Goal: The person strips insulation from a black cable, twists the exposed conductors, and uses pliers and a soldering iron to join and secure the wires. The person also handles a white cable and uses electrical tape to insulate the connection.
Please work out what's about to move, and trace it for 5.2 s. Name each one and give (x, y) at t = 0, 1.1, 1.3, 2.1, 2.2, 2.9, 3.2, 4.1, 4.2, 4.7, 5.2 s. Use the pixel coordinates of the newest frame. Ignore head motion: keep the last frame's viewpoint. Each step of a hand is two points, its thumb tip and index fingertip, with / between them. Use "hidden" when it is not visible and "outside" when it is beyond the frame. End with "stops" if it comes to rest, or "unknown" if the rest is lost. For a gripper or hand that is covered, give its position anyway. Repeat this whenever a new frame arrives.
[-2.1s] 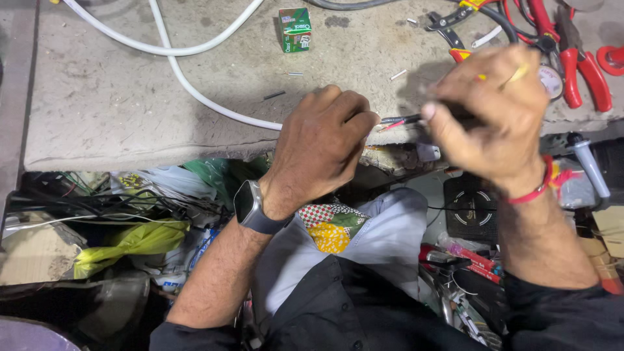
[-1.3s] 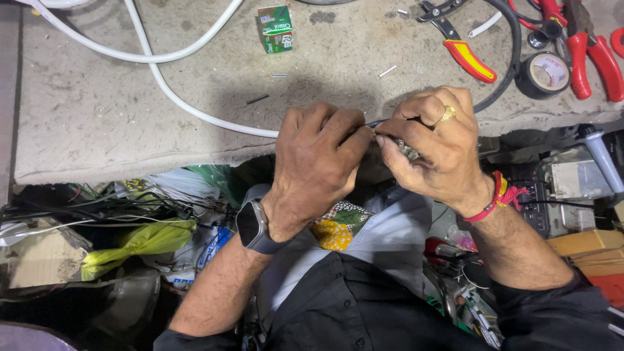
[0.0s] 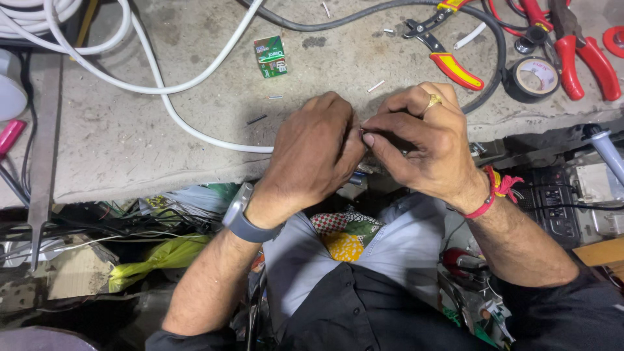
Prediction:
long black cable: (501, 60) (499, 50) (497, 51) (495, 54) (494, 55) (494, 52) (494, 54) (496, 53) (496, 52) (496, 54) (491, 71)
left hand: (362, 135)/(347, 128) (360, 137)/(353, 122) (359, 138)/(349, 129) (358, 155)/(357, 142) (357, 156)/(359, 143) (360, 154)/(351, 143) (359, 151)/(351, 145) (358, 149)/(352, 139) (356, 148)/(349, 141) (346, 155)/(349, 135) (344, 147)/(347, 131)
right hand: (371, 140)/(370, 124) (374, 128)/(375, 116) (375, 126)/(377, 114) (378, 143)/(377, 132) (381, 146)/(384, 131) (378, 140)/(384, 135) (378, 138)/(383, 136) (380, 140)/(383, 135) (382, 140)/(385, 131) (383, 150)/(382, 136) (452, 80)/outside

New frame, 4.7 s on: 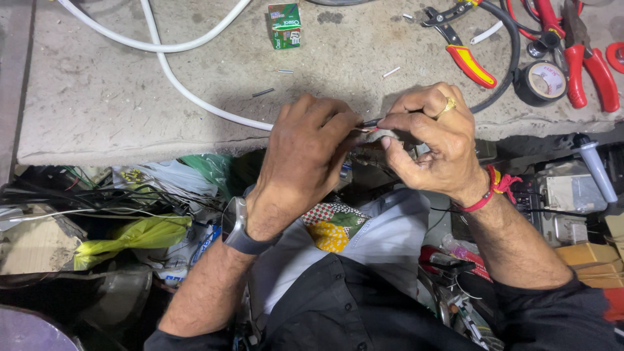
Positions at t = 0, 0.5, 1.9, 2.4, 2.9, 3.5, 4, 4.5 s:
red and yellow wire stripper: (452, 35) (452, 35) (372, 176) (376, 174) (377, 175) (374, 174) (361, 167) (364, 166)
long black cable: (515, 53) (509, 69) stops
left hand: (352, 142)/(358, 122) (349, 134)/(354, 117) (353, 142)/(365, 123) (349, 149)/(369, 124) (345, 149)/(367, 126) (344, 158)/(368, 123) (358, 151)/(366, 120) (362, 141)/(362, 118)
right hand: (387, 140)/(388, 126) (456, 78)/outside (348, 198)/(383, 158) (353, 196)/(386, 150) (357, 198)/(383, 155) (357, 191)/(374, 160) (340, 194)/(351, 153) (341, 193)/(354, 149)

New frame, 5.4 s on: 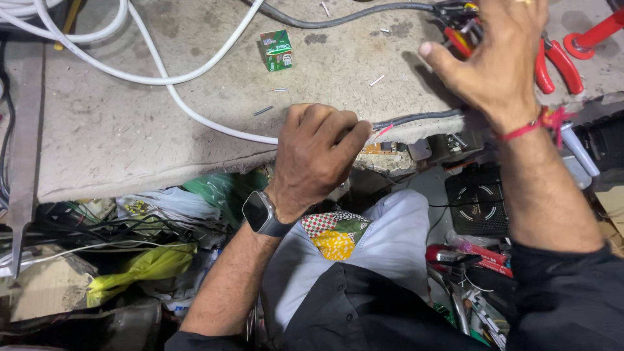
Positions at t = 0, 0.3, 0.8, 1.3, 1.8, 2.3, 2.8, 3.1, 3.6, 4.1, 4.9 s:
long black cable: (429, 115) (488, 56) (493, 51) (488, 51) (488, 48) stops
left hand: (356, 141)/(367, 124) (360, 153)/(370, 130) (369, 137)/(359, 135) (370, 140)/(360, 131) (370, 130)/(373, 107) (370, 138)/(369, 124) (349, 147)/(360, 127) (362, 141)/(360, 132) (363, 140)/(359, 132) (361, 148)/(365, 125) (366, 136)/(361, 122)
right hand: (435, 55)/(463, 9) (386, 147)/(391, 135) (383, 132)/(392, 122) (385, 127)/(405, 103) (385, 121)/(415, 103) (383, 133)/(387, 115) (378, 130)/(388, 121) (377, 131)/(384, 122) (381, 138)/(380, 127) (385, 139)/(385, 123) (374, 136)/(377, 124)

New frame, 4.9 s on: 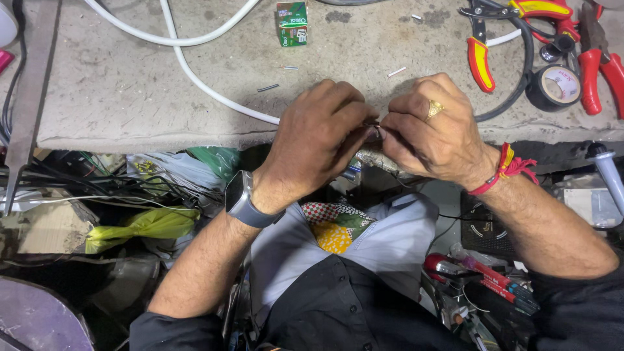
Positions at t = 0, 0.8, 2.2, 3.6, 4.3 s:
long black cable: (529, 54) (536, 58) (532, 59) (529, 37) (529, 51)
long white cable: (211, 94) (214, 93) (214, 92) (201, 93) (195, 93)
left hand: (372, 133)/(369, 117) (375, 146)/(367, 137) (374, 140)/(366, 129) (368, 110)/(364, 100) (355, 130)/(350, 119)
right hand: (382, 133)/(387, 122) (383, 137)/(386, 122) (393, 141)/(390, 123) (417, 102)/(431, 89) (402, 119)/(414, 102)

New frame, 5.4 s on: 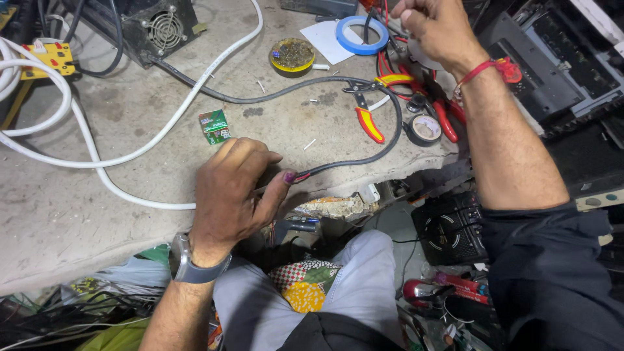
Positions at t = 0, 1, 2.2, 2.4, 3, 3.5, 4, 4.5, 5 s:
red and yellow wire stripper: (369, 101) (369, 101) (400, 88) (387, 220) (347, 263) (353, 270) (352, 273) (392, 248) (384, 246)
long white cable: (132, 199) (173, 203) stops
short black cable piece: (400, 27) (320, 147) (293, 260) (293, 271) hidden hidden hidden hidden hidden
short red wire: hidden hidden (302, 238) (302, 234) (314, 242) (321, 250) (325, 250) (360, 222) (341, 229)
left hand: (289, 176)/(276, 162) (314, 174)/(298, 127) (302, 250)/(306, 235) (305, 248)/(300, 233) (313, 261)/(308, 236) (329, 269)/(316, 251) (348, 270)/(313, 277) (260, 268)/(261, 276) unknown
right hand: (383, 6)/(377, 3) (321, 139)/(324, 148) (391, 143)/(395, 71) (390, 257)/(360, 199) (368, 299)/(336, 248) (371, 302)/(351, 269) (364, 305)/(352, 277) (393, 276)/(392, 247) (398, 282)/(381, 252)

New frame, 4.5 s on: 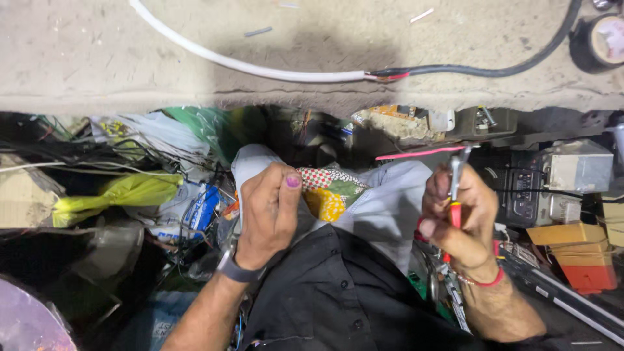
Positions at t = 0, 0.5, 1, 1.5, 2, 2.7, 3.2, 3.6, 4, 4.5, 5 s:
red and yellow wire stripper: (455, 197) (454, 195) (419, 204) (372, 209) (376, 213) (381, 223) (378, 228) (369, 232) (363, 237) (372, 252) (381, 249)
short red wire: (421, 153) (399, 155) (373, 153) (343, 150) (364, 163) (366, 174) (364, 182) (345, 190) (350, 188) (359, 203) (367, 201)
right hand: (435, 224)/(448, 194) (444, 234)/(435, 195) (432, 221)/(392, 203) (371, 240)/(363, 191) (373, 244)/(360, 197) (383, 258)/(364, 221) (392, 263)/(367, 230) (384, 262)/(340, 220) (368, 264)/(347, 235) (375, 277)/(367, 253) (376, 280)/(368, 255)

